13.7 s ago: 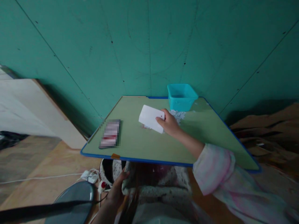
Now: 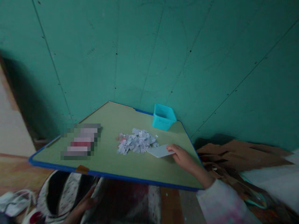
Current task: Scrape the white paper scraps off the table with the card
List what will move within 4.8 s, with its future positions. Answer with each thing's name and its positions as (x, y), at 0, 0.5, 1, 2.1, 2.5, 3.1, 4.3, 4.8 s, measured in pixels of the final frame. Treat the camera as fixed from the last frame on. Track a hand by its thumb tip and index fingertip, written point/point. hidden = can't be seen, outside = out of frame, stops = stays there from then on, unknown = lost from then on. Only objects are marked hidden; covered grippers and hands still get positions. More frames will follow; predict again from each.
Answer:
white plastic card: (161, 151) (147, 127) (135, 150) (149, 137) (146, 136) (127, 141) (137, 148) (134, 156)
fabric-lined basket: hidden (123, 200) hidden (123, 203) (124, 205) (120, 206) (126, 205) (121, 204)
pile of white paper scraps: (138, 141) (131, 137) (134, 129) (131, 131) (131, 131) (142, 130) stops
right hand: (175, 155)/(167, 152) (156, 129)/(153, 127) (145, 150)/(144, 145) (155, 137)/(153, 133) (153, 138)/(152, 133) (136, 142)/(130, 141) (144, 146)/(143, 142) (142, 153)/(141, 149)

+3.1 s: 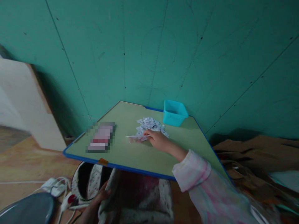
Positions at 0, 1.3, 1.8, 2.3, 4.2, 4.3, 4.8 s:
white plastic card: (139, 137) (149, 144) (147, 151) (149, 146) (150, 143) (148, 146) (143, 153)
fabric-lined basket: (137, 196) (142, 196) (138, 194) (135, 186) hidden (138, 193) (137, 194)
left hand: (110, 189)/(111, 183) (112, 185)/(115, 180) (108, 181)/(113, 179) (109, 177)/(114, 177) unknown
right hand: (148, 138)/(142, 137) (156, 142)/(155, 138) (154, 149)/(152, 145) (156, 144)/(154, 140) (157, 141)/(156, 137) (155, 144)/(154, 140) (151, 150)/(149, 145)

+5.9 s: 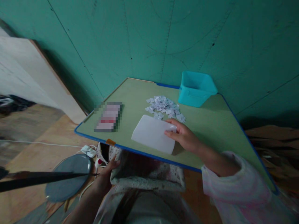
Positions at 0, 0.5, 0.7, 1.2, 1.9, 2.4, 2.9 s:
white plastic card: (154, 134) (153, 141) (154, 141) (178, 112) (176, 124) (177, 121) (175, 126)
fabric-lined basket: (148, 172) (148, 173) (149, 173) (150, 174) (153, 176) stops
pile of white paper scraps: (164, 108) (164, 108) (164, 108) (158, 107) (162, 105) stops
left hand: (121, 162)/(124, 152) (122, 162)/(126, 152) (123, 162)/(125, 153) (124, 162)/(128, 152) (125, 162)/(128, 153) (127, 163)/(131, 152) (127, 163)/(131, 152)
right hand: (164, 133)/(162, 126) (162, 138)/(159, 132) (162, 138)/(160, 132) (188, 108)/(189, 105) (181, 116)/(181, 113) (183, 114)/(183, 112) (180, 118)/(180, 116)

